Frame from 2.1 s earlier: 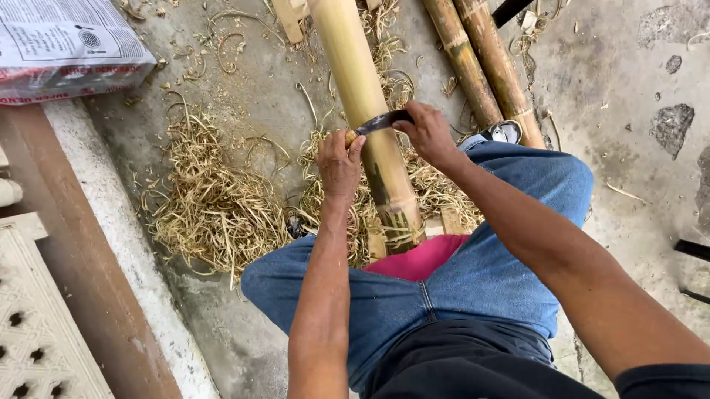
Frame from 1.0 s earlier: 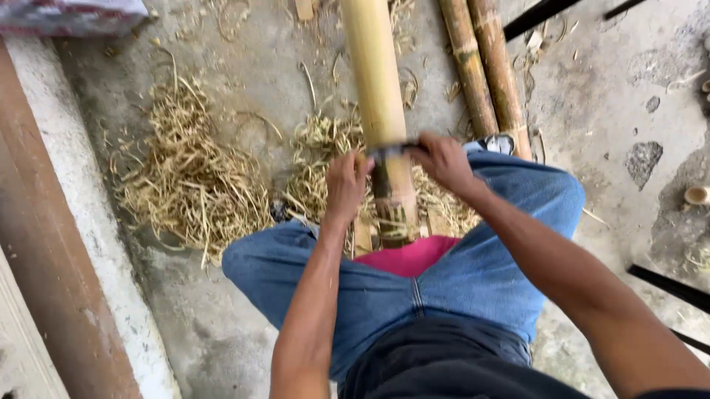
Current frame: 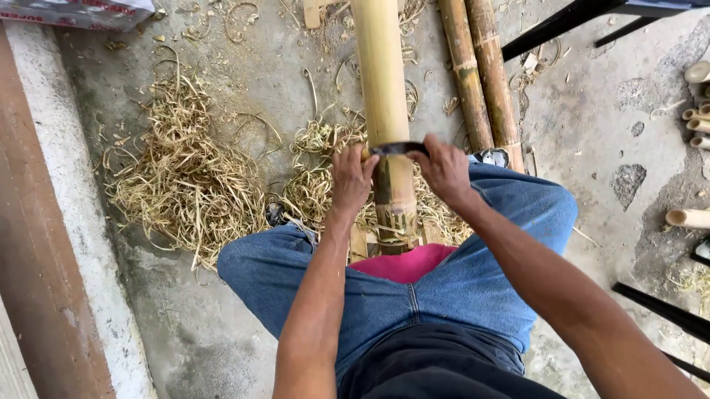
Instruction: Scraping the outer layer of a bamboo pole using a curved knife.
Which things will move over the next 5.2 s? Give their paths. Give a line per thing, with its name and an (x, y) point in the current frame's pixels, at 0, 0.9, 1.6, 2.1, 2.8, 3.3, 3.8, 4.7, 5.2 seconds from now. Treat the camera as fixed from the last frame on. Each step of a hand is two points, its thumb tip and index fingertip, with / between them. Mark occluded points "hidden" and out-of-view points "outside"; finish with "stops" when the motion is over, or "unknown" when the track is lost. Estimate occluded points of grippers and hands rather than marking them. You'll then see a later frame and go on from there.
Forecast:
curved knife: (393, 149) (394, 176) (399, 189) (390, 161) (393, 183) (387, 115) (389, 162) (395, 156) (399, 176)
left hand: (376, 158)/(366, 153) (377, 186)/(366, 179) (381, 199)/(378, 193) (377, 167)/(367, 165) (373, 191)/(369, 192) (374, 125)/(359, 126) (378, 175)/(365, 182) (381, 169)/(370, 177) (386, 188)/(373, 188)
right hand: (412, 147)/(426, 154) (412, 183)/(430, 184) (418, 194)/(434, 193) (410, 165)/(426, 168) (414, 186)/(425, 194) (411, 121)/(428, 125) (412, 158)/(427, 159) (416, 154)/(429, 154) (423, 172)/(425, 168)

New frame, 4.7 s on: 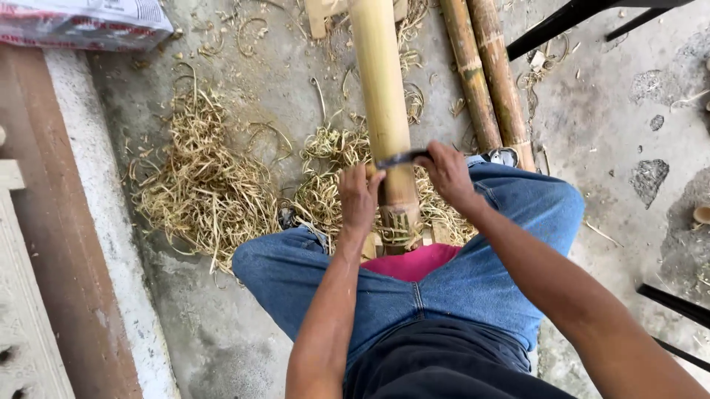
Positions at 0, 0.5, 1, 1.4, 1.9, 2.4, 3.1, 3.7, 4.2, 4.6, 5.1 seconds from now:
curved knife: (396, 160) (401, 179) (318, 161) (351, 200) (379, 205) (371, 188) (328, 156) (301, 95) (377, 104) (384, 115) (400, 200)
pale scraped bamboo pole: (385, 109) (385, 109) (385, 109) (392, 53) (405, 27) (407, 36) (411, 27) (417, 115) stops
left hand: (383, 173)/(372, 181) (388, 191)/(375, 192) (325, 205)/(321, 202) (366, 198)/(362, 209) (378, 181)/(392, 188) (373, 178)/(390, 185) (360, 179)/(352, 190) (297, 149)/(297, 159) (373, 121)/(353, 129) (376, 129)/(358, 135) (392, 212)/(376, 208)
right hand: (417, 157)/(429, 157) (424, 175)/(426, 171) (466, 138)/(461, 145) (375, 165)/(414, 151) (382, 163)/(419, 155) (377, 168)/(413, 152) (379, 174)/(397, 152) (531, 87)/(524, 90) (395, 102)/(398, 102) (403, 109)/(412, 112) (417, 205)/(430, 204)

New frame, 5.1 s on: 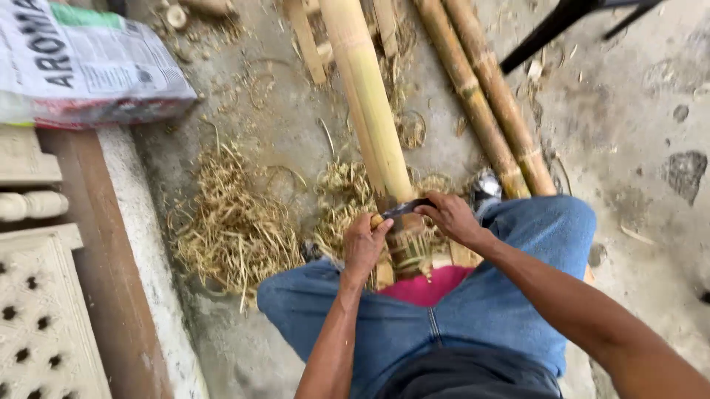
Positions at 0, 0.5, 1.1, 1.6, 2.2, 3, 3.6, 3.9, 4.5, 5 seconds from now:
curved knife: (399, 211) (397, 204) (388, 179) (396, 192) (409, 226) (400, 208) (404, 217) (416, 244) (400, 215) (401, 232)
left hand: (392, 222)/(377, 221) (388, 217)/(375, 218) (375, 188)/(363, 187) (386, 207)/(377, 220) (397, 237)/(388, 247) (390, 234)/(383, 236) (398, 241)/(388, 241) (403, 248)/(391, 247) (391, 239)/(385, 242) (390, 247)/(379, 242)
right hand: (417, 213)/(431, 211) (413, 210)/(420, 206) (408, 178)/(412, 173) (412, 190)/(424, 188) (422, 226)/(434, 221) (418, 205)/(427, 203) (421, 205)/(428, 204) (432, 224)/(440, 222) (419, 216)/(428, 213) (418, 223)/(430, 219)

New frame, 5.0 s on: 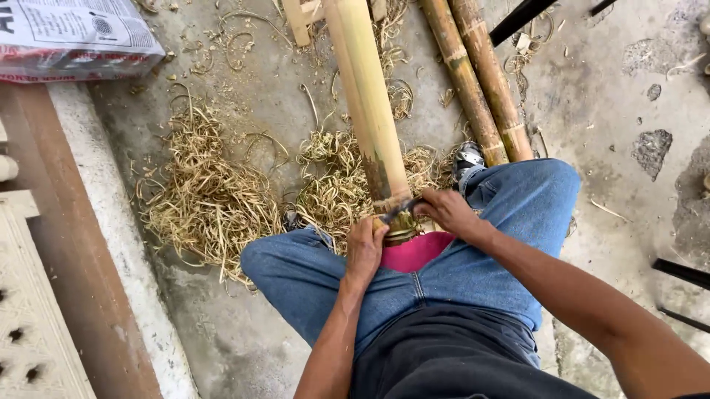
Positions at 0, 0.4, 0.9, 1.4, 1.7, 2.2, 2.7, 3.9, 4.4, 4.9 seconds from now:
curved knife: (397, 211) (410, 221) (413, 226) (295, 184) (306, 178) (290, 188) (292, 165) (393, 195) (371, 100) (395, 179)
left hand: (385, 225)/(375, 220) (393, 227)/(384, 226) (401, 236)/(388, 233) (302, 222)/(313, 229) (311, 222)/(320, 226) (301, 230)/(312, 235) (294, 208)/(308, 219) (378, 206)/(368, 199) (356, 114)/(347, 117) (377, 194)/(370, 196)
right hand: (415, 202)/(427, 198) (425, 207)/(434, 203) (432, 227)/(434, 218) (409, 239)/(411, 228) (411, 239)/(418, 236) (423, 235)/(432, 240) (444, 195)/(441, 188) (413, 193)/(433, 191) (389, 99)/(407, 97) (415, 177)/(434, 176)

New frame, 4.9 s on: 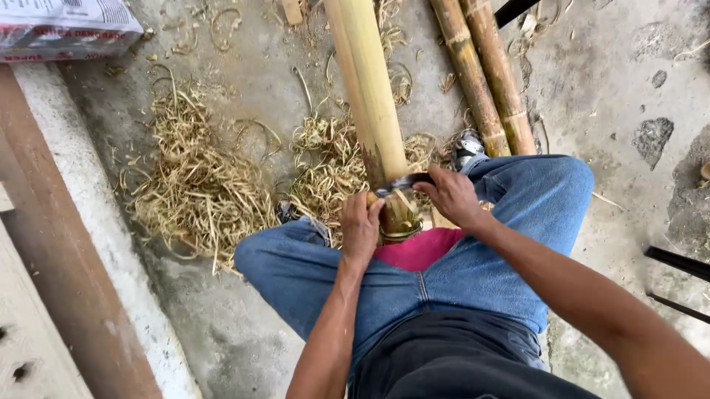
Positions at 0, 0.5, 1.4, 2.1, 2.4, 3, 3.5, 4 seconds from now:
curved knife: (397, 184) (374, 94) (397, 190) (400, 200) (399, 204) (408, 214) (400, 192) (328, 161)
left hand: (379, 200)/(370, 201) (363, 110)/(351, 113) (383, 207)/(376, 206) (384, 218)/(376, 219) (381, 222)/(372, 220) (394, 231)/(383, 236) (387, 209)/(375, 209) (342, 204)/(333, 203)
right hand: (417, 182)/(436, 182) (395, 94)/(409, 91) (418, 183)/(428, 180) (416, 193)/(428, 186) (416, 196)/(428, 194) (427, 204)/(435, 201) (420, 194)/(429, 192) (463, 141)/(473, 131)

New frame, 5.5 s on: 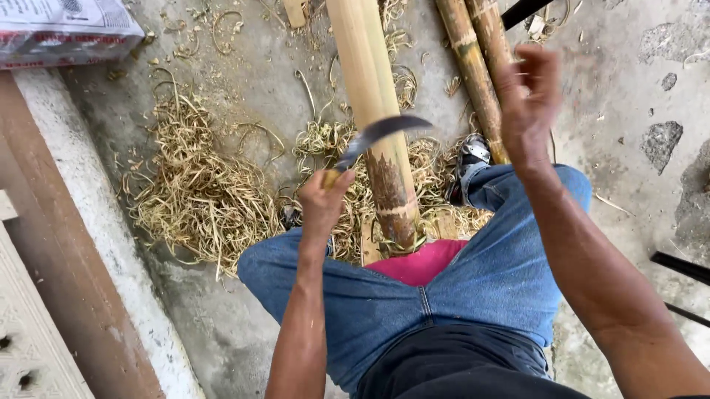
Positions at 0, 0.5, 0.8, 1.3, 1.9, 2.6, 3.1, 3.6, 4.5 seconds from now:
curved knife: (366, 137) (378, 100) (384, 130) (408, 221) (395, 144) (397, 134) (399, 162) (397, 171) (400, 195)
left hand: (348, 176)/(341, 189) (368, 112)/(353, 119) (372, 145)/(357, 156) (393, 231)/(380, 243) (382, 160)/(367, 161) (383, 151)/(370, 153) (387, 179)/(372, 176) (382, 187)/(373, 196) (391, 210)/(376, 216)
right hand: (502, 65)/(518, 55) (395, 101)/(408, 96) (398, 130)/(416, 127) (423, 221)/(439, 218) (413, 142)/(429, 141) (413, 135)/(418, 132) (416, 162)/(433, 159) (416, 173)/(423, 172) (416, 200)/(427, 197)

